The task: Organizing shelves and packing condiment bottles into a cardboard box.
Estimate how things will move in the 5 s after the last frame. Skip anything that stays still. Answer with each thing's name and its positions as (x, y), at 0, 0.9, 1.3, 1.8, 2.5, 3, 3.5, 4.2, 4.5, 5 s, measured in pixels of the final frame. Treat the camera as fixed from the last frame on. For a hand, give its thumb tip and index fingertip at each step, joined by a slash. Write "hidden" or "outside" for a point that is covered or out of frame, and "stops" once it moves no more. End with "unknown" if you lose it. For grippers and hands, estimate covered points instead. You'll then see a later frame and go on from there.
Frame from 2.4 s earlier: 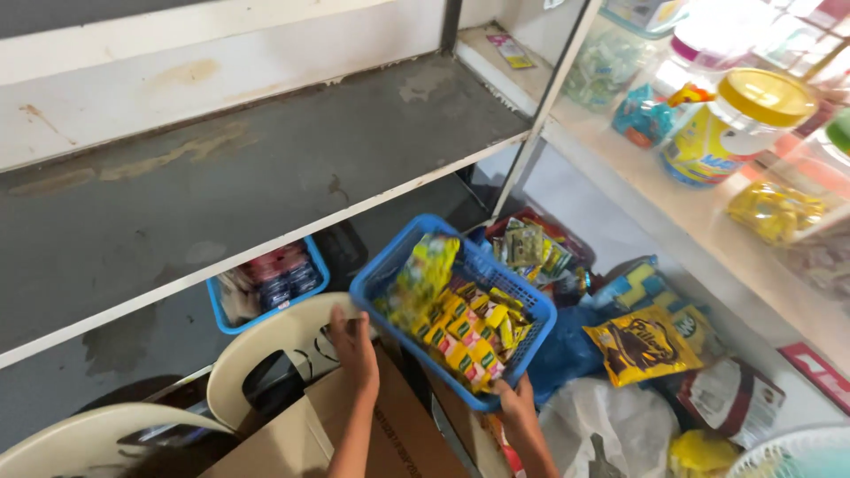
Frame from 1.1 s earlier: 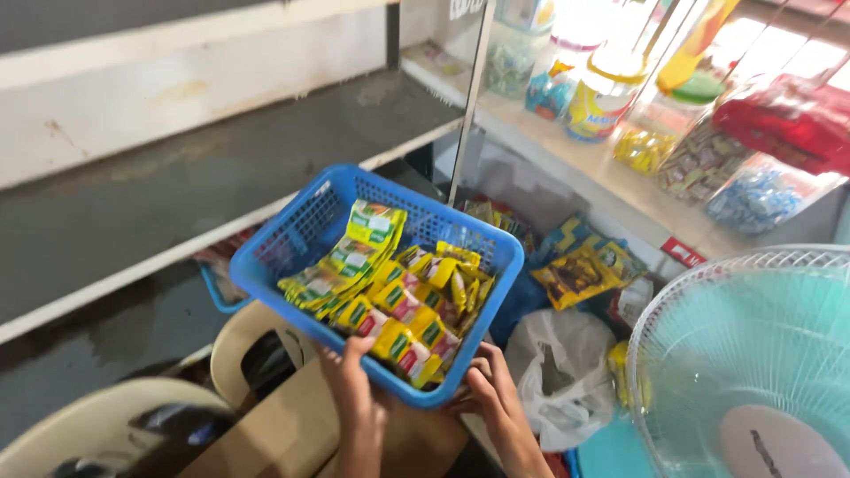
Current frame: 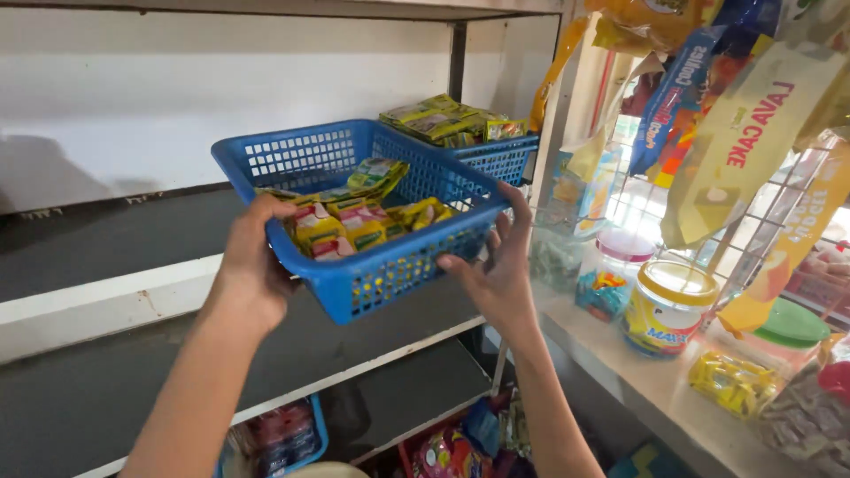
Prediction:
blue basket of yellow seasoning packets: (361, 212) (343, 188) (339, 187) (393, 102) (456, 106) (450, 109) (448, 106) (456, 137) stops
left hand: (288, 207)/(307, 209) (284, 176)/(296, 184) (283, 179)/(284, 182) (339, 92)/(340, 93) (425, 86)/(427, 91) (421, 96)/(411, 92) (414, 128)/(409, 128) (401, 337)/(407, 323) (388, 412)/(392, 399) (320, 467)/(320, 453)
right hand: (445, 259)/(511, 190) (381, 205)/(421, 155) (385, 204)/(410, 161) (451, 116)/(473, 70) (505, 114)/(529, 88) (502, 126)/(524, 99) (507, 133)/(526, 85) (461, 283)/(462, 270) (432, 365)/(427, 364) (351, 469)/(350, 472)

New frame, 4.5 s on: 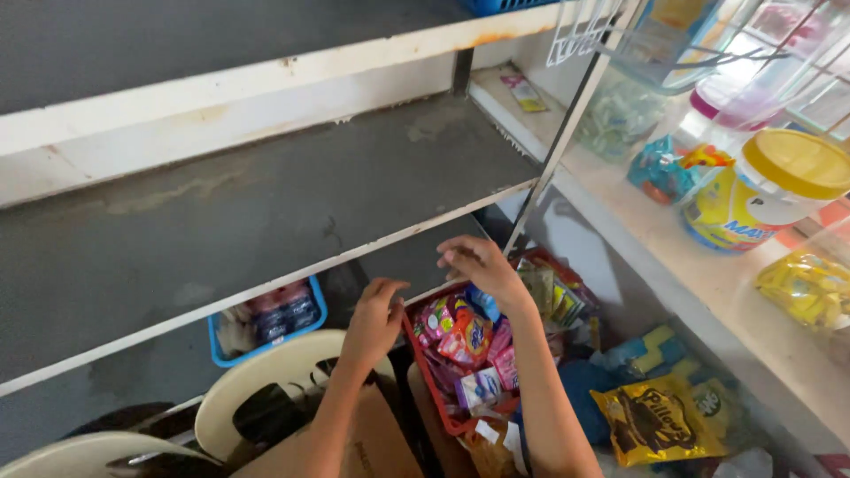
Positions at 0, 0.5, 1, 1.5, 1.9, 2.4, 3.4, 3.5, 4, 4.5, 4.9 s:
light blue tray of plastic cutlery packs: (267, 320) (267, 320) (239, 328) (248, 303) (313, 297) (408, 336) (504, 284) (489, 255) (479, 193) (463, 183) (463, 181)
left hand: (399, 299)/(404, 285) (322, 344)/(319, 330) (307, 381)/(305, 369) (295, 388)/(294, 380) (269, 368)/(291, 362) (383, 373)/(384, 368) (447, 296)/(430, 272) (433, 274)/(419, 253) (434, 215)/(409, 203) (421, 213)/(401, 195) (426, 217)/(400, 189)
right hand: (451, 250)/(443, 247) (351, 339)/(350, 342) (303, 328)/(317, 328) (314, 289)/(327, 297) (398, 321)/(398, 324) (492, 381)/(485, 372) (586, 332)/(592, 319) (573, 314)/(581, 300) (524, 258)/(578, 231) (496, 263)/(551, 211) (483, 258)/(519, 215)

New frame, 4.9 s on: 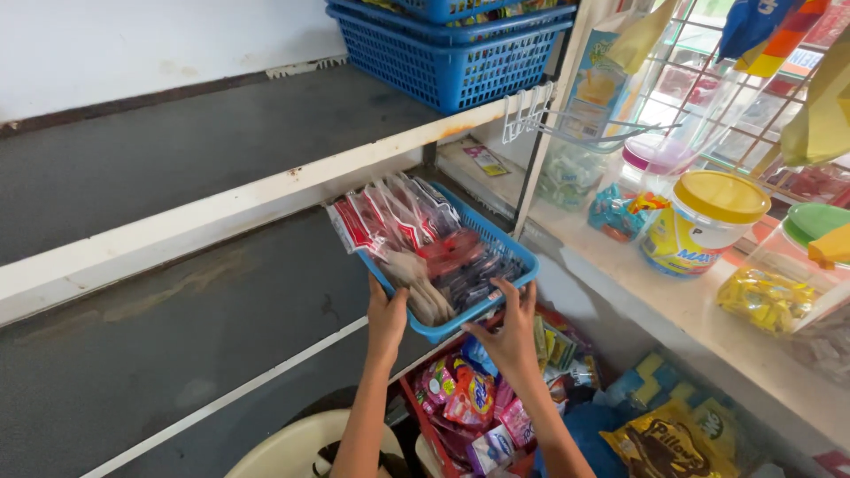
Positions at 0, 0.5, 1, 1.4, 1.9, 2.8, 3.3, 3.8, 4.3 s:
light blue tray of plastic cutlery packs: (436, 256) (430, 230) (431, 218) (433, 215) (441, 214) (434, 216) stops
left hand: (405, 290)/(376, 263) (400, 255)/(375, 238) (403, 237)/(380, 225) (405, 235)/(379, 224) (408, 231)/(389, 219) (407, 290)/(407, 273) (439, 441)/(436, 421) outside/(471, 470) outside
right hand: (468, 326)/(497, 279) (465, 285)/(490, 247) (468, 256)/(490, 227) (475, 250)/(489, 223) (485, 244)/(493, 221) (496, 263)/(502, 213) (483, 400)/(492, 373) outside outside

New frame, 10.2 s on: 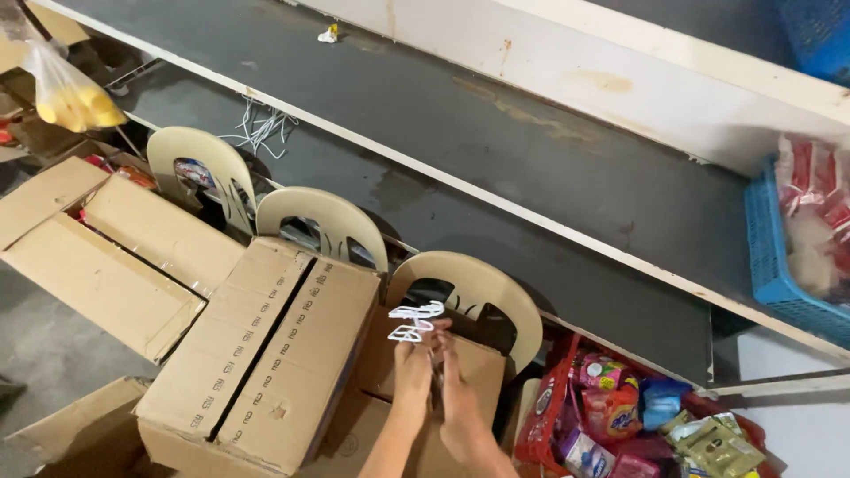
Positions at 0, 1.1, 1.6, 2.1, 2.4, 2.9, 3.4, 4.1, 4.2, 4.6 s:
bunch of white wire display hooks: (417, 327) (200, 328) (251, 328) (192, 304) (145, 252) (47, 133) (263, 156) (236, 139) (222, 127) (180, 108)
left hand: (432, 330)/(449, 324) (256, 323)/(256, 332) (275, 330)/(278, 327) (257, 307)/(258, 311) (228, 267)/(227, 270) (147, 176)/(150, 180) (50, 212)/(71, 215) outside outside outside
right hand: (443, 396)/(453, 339) (265, 415)/(275, 403) (309, 403)/(316, 386) (264, 378)/(268, 368) (226, 337)/(231, 327) (141, 251)/(139, 250) (300, 207)/(302, 211) (288, 181)/(312, 169) (278, 174)/(304, 158) (275, 169)/(299, 179)

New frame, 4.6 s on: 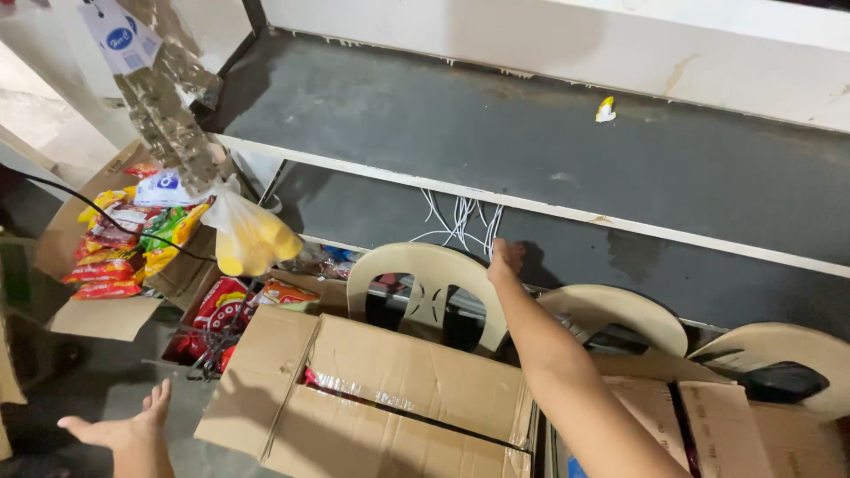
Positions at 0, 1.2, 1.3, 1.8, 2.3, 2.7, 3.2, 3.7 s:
empty open cardboard box: hidden outside outside outside outside (15, 410) (204, 452) (375, 413)
left hand: (60, 413)/(138, 400) (13, 400)/(28, 392) outside/(16, 401) outside (65, 406)/(62, 457) outside (182, 445)/(146, 431) outside
right hand: (495, 238)/(516, 240) (104, 333)/(113, 329) (93, 339)/(106, 332) outside/(76, 317) (162, 339)/(162, 321) (239, 321)/(248, 327) (390, 330)/(415, 345) (516, 293)/(526, 295)

